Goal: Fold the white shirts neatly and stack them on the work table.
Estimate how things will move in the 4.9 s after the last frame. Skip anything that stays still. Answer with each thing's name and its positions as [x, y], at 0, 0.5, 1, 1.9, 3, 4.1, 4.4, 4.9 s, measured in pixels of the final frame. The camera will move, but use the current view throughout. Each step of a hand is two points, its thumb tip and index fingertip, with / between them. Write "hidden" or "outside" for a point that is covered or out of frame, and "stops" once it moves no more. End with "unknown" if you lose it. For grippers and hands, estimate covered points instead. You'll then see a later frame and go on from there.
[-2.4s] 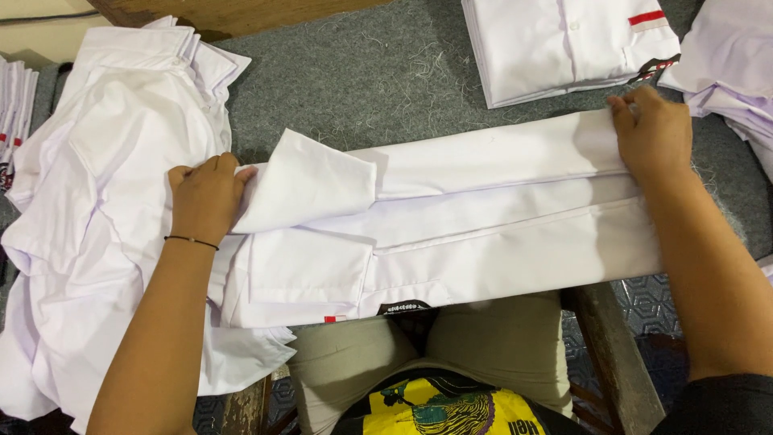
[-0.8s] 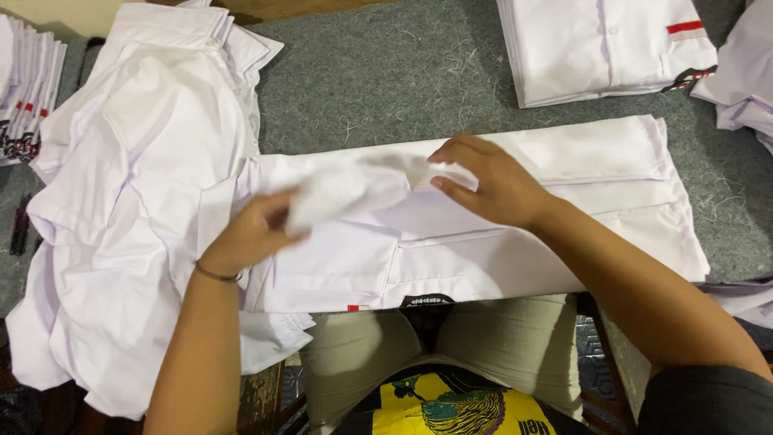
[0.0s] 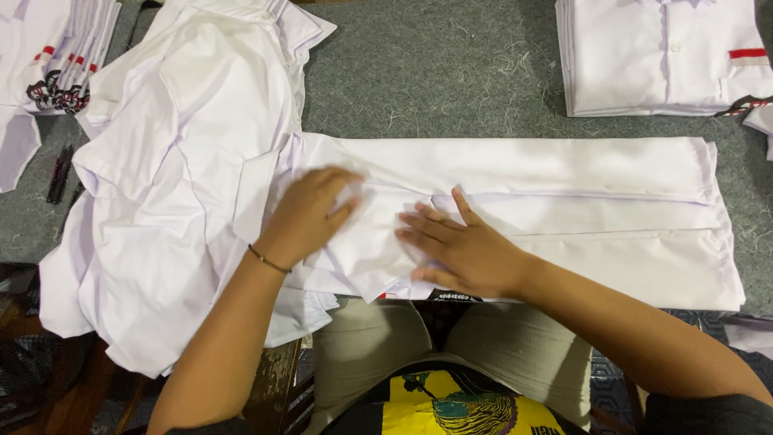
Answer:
white short-sleeved shirt: [495, 220] [505, 223] [502, 227] [500, 220] [512, 215] [506, 201] [503, 194] [496, 193]
left hand: [356, 203]/[362, 183] [310, 138]/[303, 144] [317, 138]/[333, 115] [428, 189]/[414, 151] [428, 191]/[416, 151] [409, 276]/[427, 242] [382, 248]/[394, 227] [345, 254]/[363, 236]
right hand: [414, 279]/[400, 234] [579, 160]/[588, 133] [664, 152]/[683, 130] [711, 162]/[741, 139] [517, 185]/[521, 138] [634, 173]/[645, 141] [472, 226]/[451, 185] [478, 220]/[452, 215]

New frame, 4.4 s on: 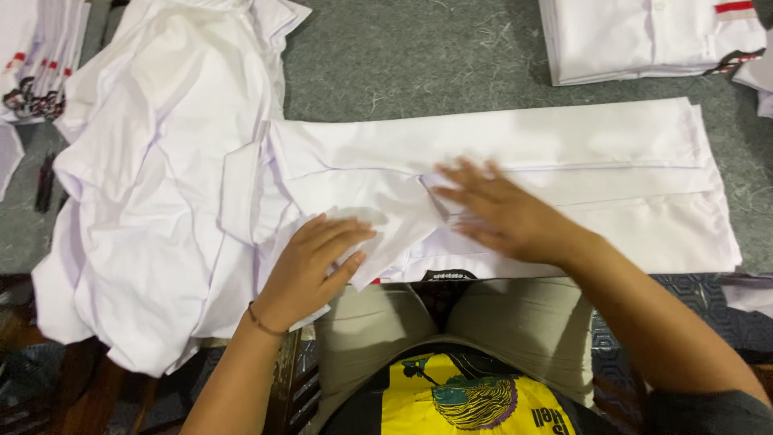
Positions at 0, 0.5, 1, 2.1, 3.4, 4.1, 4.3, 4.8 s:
left hand: [363, 259]/[375, 236] [327, 265]/[344, 246] [319, 240]/[330, 233] [370, 194]/[365, 158] [372, 209]/[384, 187] stops
right hand: [454, 230]/[431, 189] [462, 222]/[434, 218] [429, 204]/[412, 195] [380, 219]/[378, 173] [397, 153]/[385, 146] [372, 167]/[370, 163] [375, 145]/[376, 142] [378, 107]/[369, 90]

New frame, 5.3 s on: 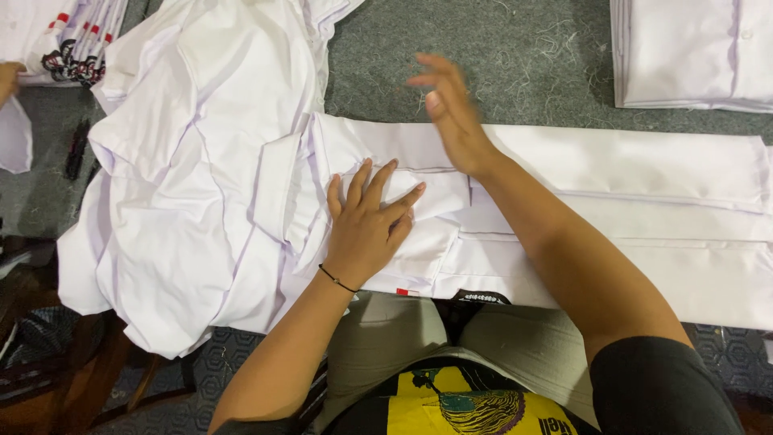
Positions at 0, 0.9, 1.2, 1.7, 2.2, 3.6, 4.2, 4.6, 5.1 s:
left hand: [406, 212]/[424, 191] [406, 212]/[427, 194] [407, 212]/[426, 194] [407, 212]/[428, 193] [408, 212]/[427, 193] [411, 217]/[428, 193] [417, 223]/[426, 189] [421, 226]/[429, 189] [425, 222]/[433, 185]
right hand: [435, 97]/[407, 87] [446, 89]/[422, 77] [435, 90]/[402, 96] [443, 84]/[423, 78] [466, 76]/[442, 72] [439, 111]/[413, 105] [487, 203]/[493, 161] [698, 227]/[720, 182] outside

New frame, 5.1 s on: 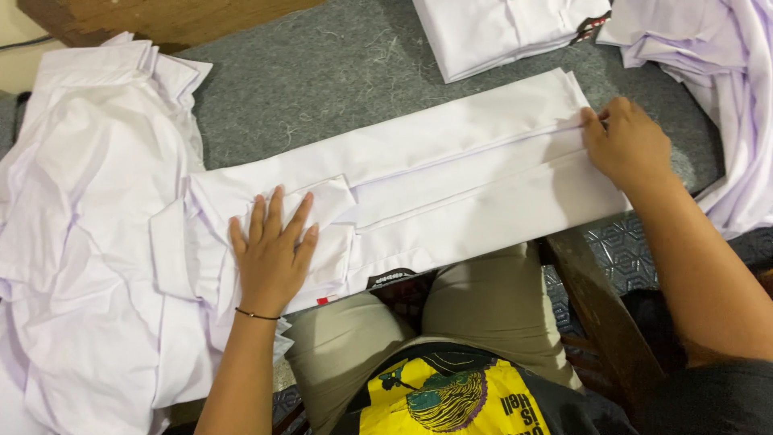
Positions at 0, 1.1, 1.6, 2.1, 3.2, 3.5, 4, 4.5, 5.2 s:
white short-sleeved shirt: [405, 196] [435, 196] [439, 199] [440, 196] [406, 211] [406, 213] [406, 208] [398, 211] [392, 216]
left hand: [313, 231]/[310, 198] [451, 244]/[454, 200] [562, 210]/[550, 158] [582, 184]/[573, 141] [501, 123]/[491, 76] [489, 132]/[485, 104] [525, 185]/[503, 122] [521, 189]/[490, 118] [506, 160]/[486, 123]
right hand: [587, 112]/[606, 124] [623, 100]/[652, 121] [625, 101]/[662, 128] [626, 97]/[622, 102] [528, 250]/[532, 188] [531, 250]/[525, 201] [531, 244]/[520, 205] [502, 164]/[505, 159] [518, 149]/[520, 147]

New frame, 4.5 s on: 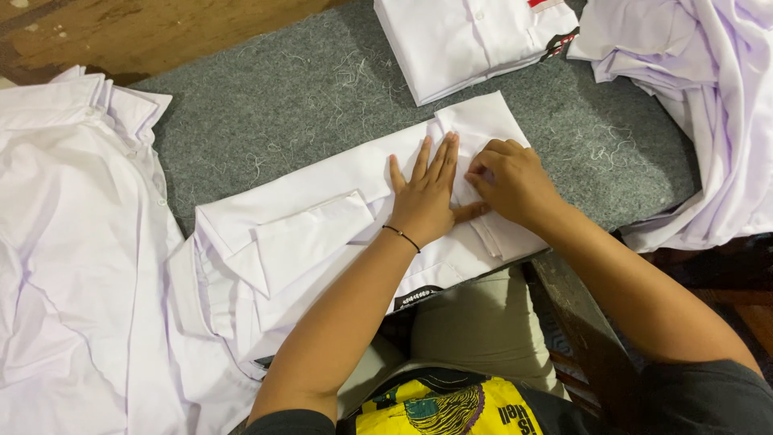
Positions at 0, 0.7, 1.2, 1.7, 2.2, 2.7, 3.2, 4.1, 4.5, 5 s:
white short-sleeved shirt: [368, 233] [362, 239] [358, 240] stops
left hand: [489, 208]/[454, 137] [472, 180]/[451, 141] [462, 179]/[458, 160] [466, 182]/[459, 181] [457, 186]/[453, 184] [468, 186]/[472, 160] [479, 189]/[481, 163] [478, 210]/[482, 187] [420, 149]/[410, 130] [442, 154]/[446, 138]
right hand: [472, 179]/[474, 174] [484, 166]/[487, 164] [486, 173]/[491, 175] [478, 177]/[479, 179] [505, 158]/[506, 164] [513, 161]/[512, 152] [506, 158]/[527, 156] [464, 156]/[460, 126] [481, 168]/[473, 154] [447, 186]/[461, 149]

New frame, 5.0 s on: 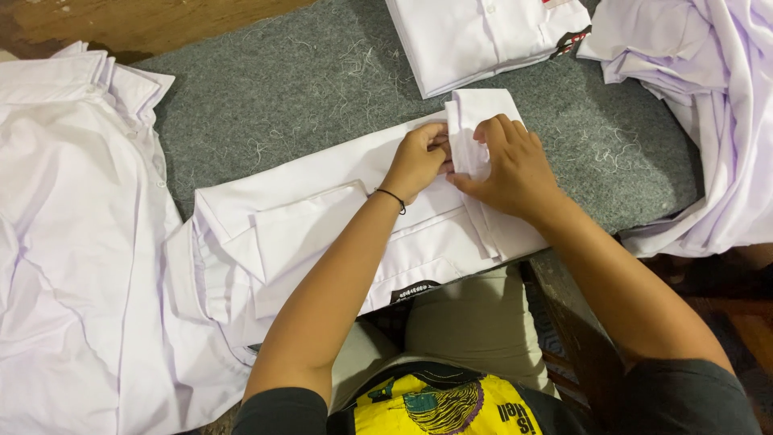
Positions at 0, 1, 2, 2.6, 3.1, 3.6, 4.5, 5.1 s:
white short-sleeved shirt: [365, 226] [364, 225] [363, 224] [364, 223] [366, 222] [372, 221] [377, 219] [377, 214]
left hand: [457, 144]/[462, 129] [468, 156]/[465, 138] [445, 138]/[443, 140] [432, 131]/[454, 130] [474, 184]/[470, 141] [507, 197]/[496, 153] [505, 206]/[476, 154] [511, 257]/[506, 211]
right hand: [462, 176]/[479, 139] [487, 142]/[493, 138] [467, 185]/[469, 145] [490, 175]/[479, 158] [485, 173]/[484, 156] [502, 170]/[492, 139] [465, 130]/[445, 106] [493, 128]/[489, 95]

